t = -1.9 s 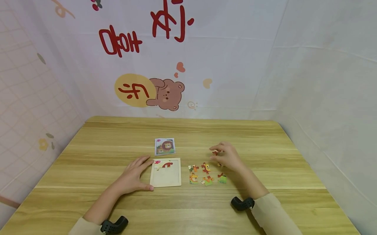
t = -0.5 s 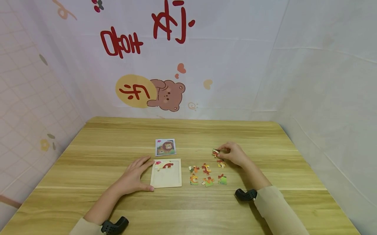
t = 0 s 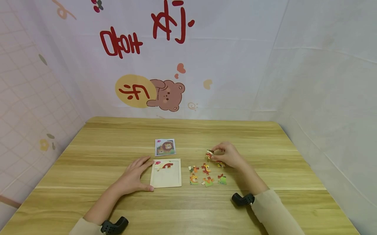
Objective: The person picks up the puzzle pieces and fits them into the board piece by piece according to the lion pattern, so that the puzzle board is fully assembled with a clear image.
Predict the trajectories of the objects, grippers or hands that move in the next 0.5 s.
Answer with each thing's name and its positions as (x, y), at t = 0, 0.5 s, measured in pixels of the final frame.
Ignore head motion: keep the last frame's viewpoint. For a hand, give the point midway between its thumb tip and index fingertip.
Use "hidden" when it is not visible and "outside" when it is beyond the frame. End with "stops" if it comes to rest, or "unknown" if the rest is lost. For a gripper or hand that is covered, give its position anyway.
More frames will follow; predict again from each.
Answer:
puzzle piece with dark green corner: (210, 155) (198, 157)
right hand: (211, 156) (199, 160)

